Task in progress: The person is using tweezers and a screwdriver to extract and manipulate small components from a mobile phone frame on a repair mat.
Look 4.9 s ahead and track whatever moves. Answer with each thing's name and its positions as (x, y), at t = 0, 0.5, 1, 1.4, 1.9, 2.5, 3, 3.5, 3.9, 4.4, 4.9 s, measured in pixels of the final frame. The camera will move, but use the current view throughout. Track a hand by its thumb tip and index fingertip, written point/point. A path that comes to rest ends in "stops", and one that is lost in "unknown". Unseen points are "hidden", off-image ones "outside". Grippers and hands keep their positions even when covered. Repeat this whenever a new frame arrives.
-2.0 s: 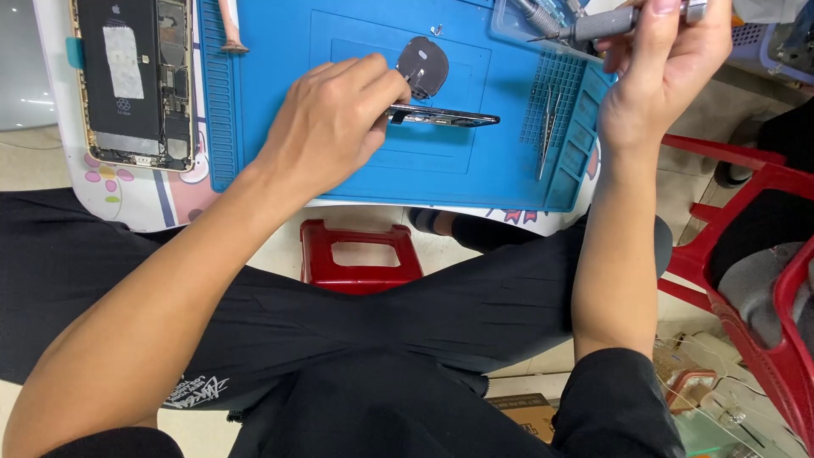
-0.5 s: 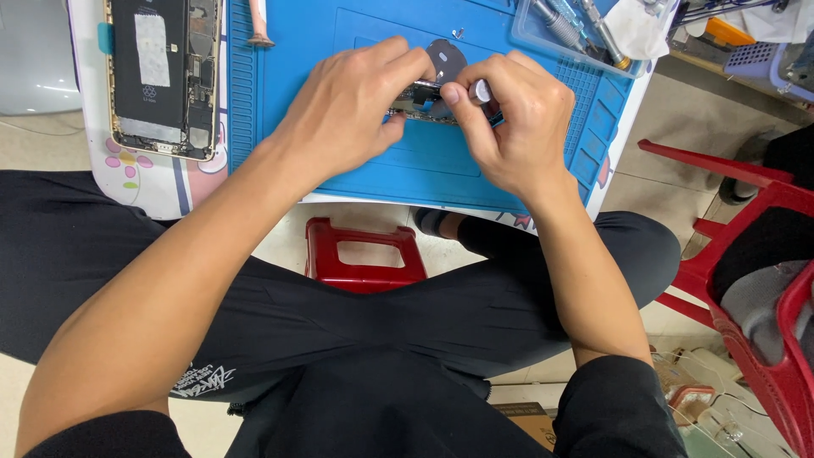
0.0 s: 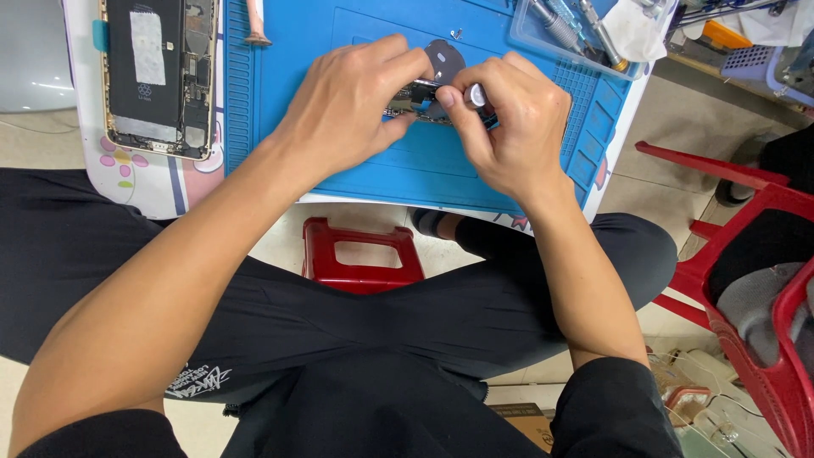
gray precision screwdriver: (464, 100) (466, 99) (467, 98) (465, 99) (465, 98) (445, 102) (444, 100) (435, 111) (431, 111) (433, 111) (455, 116)
right hand: (446, 83)/(457, 99) (447, 82)/(457, 98) (447, 80)/(460, 97) (445, 81)/(462, 99) (447, 78)/(467, 100) (422, 80)/(452, 87) (430, 89)/(457, 90) (463, 100)/(443, 81) (456, 86)/(441, 79) (462, 94)/(445, 89) (452, 101)/(447, 90)

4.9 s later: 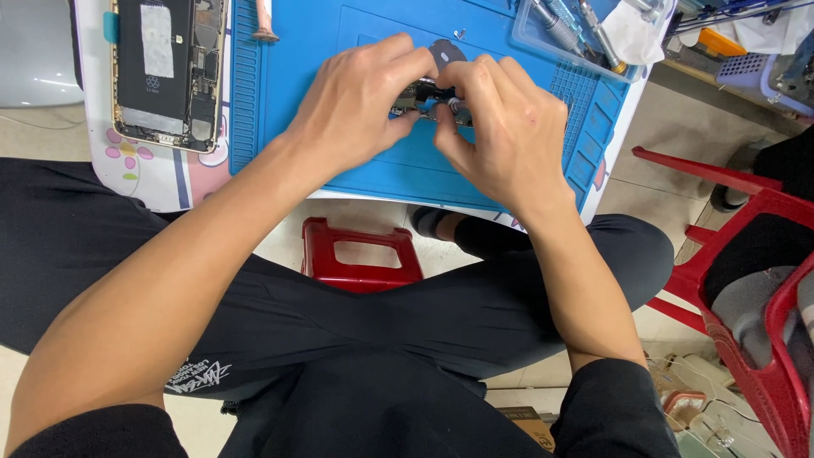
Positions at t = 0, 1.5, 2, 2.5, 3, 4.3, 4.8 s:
black phone frame with round charging coil: (424, 98) (444, 104) (444, 101) stops
gray precision screwdriver: (458, 112) (592, 41) (622, 4) (600, 23) stops
metal tweezers: (560, 141) (560, 141) (560, 141) (560, 141) (564, 139) (478, 144) (476, 142)
right hand: (455, 97)/(451, 86) (594, 36)/(602, 25) (625, 4)/outside (617, 53)/(611, 58) (567, 137)/(563, 143) (453, 135)/(453, 131) (452, 132)/(452, 126)

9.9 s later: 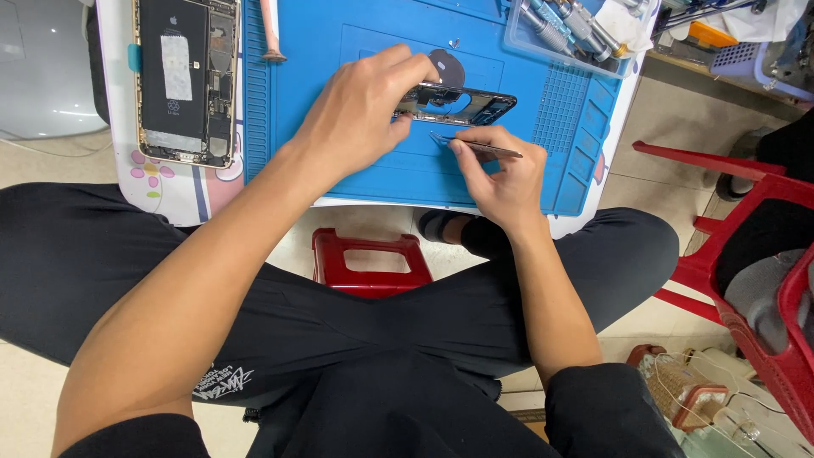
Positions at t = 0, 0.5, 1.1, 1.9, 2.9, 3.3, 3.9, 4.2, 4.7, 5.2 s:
metal tweezers: (482, 148) (484, 149) (639, 139) (644, 131) (577, 136) (603, 114) stops
left hand: (404, 115)/(426, 86) (403, 114)/(425, 87) (403, 113)/(430, 78) (404, 113)/(429, 80) (419, 116)/(426, 81) stops
right hand: (458, 141)/(458, 139) (458, 142)/(458, 138) (579, 131)/(571, 133) (577, 125)/(578, 124) (572, 172)/(560, 131) outside outside outside outside (594, 39)/(602, 34)

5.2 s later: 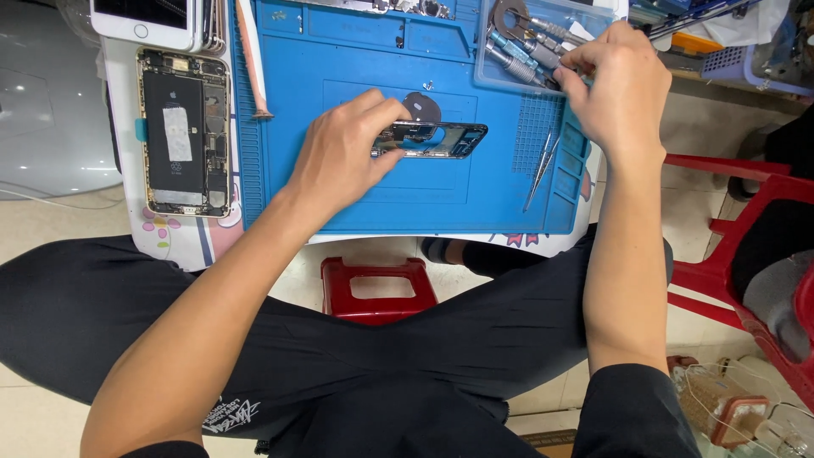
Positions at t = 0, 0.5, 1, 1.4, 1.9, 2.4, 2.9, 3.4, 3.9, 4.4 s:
gray precision screwdriver: (546, 56) (561, 76) (451, 130) (447, 132) (448, 130) (445, 133) (430, 138) (427, 143) stops
right hand: (561, 68)/(568, 63) (593, 64)/(590, 50) (440, 122)/(452, 127) (434, 125)/(445, 130) (436, 124)/(447, 129) (437, 123)/(440, 123) (435, 112)/(429, 112) (437, 113)/(431, 113) (448, 125)/(431, 111) (444, 125)/(431, 111)

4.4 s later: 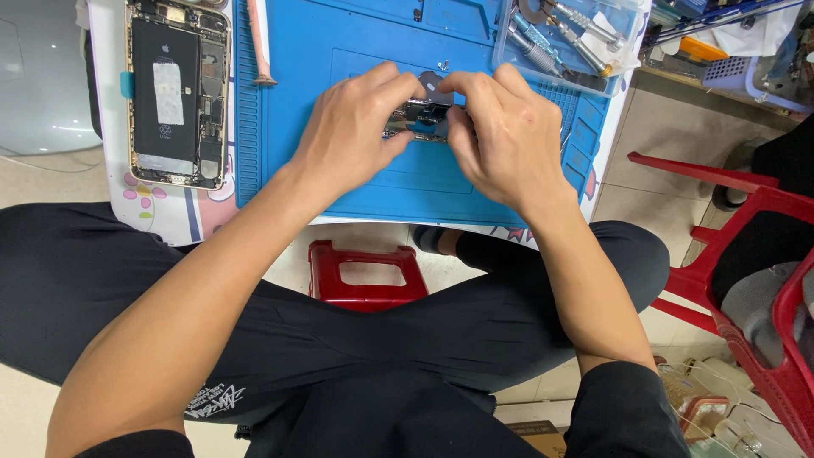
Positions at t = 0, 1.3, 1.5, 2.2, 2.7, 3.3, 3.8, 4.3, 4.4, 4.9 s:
gray precision screwdriver: (444, 126) (464, 125) (468, 121) (468, 119) (466, 119) (448, 125) (447, 127) (465, 124) (473, 123) (623, 39)
right hand: (462, 106)/(450, 90) (453, 117)/(456, 105) (458, 117)/(464, 107) (457, 115)/(464, 107) (457, 113)/(462, 110) (470, 104)/(447, 99) (457, 99)/(453, 101) (489, 104)/(467, 99) (498, 104)/(477, 100) (661, 38)/(647, 31)

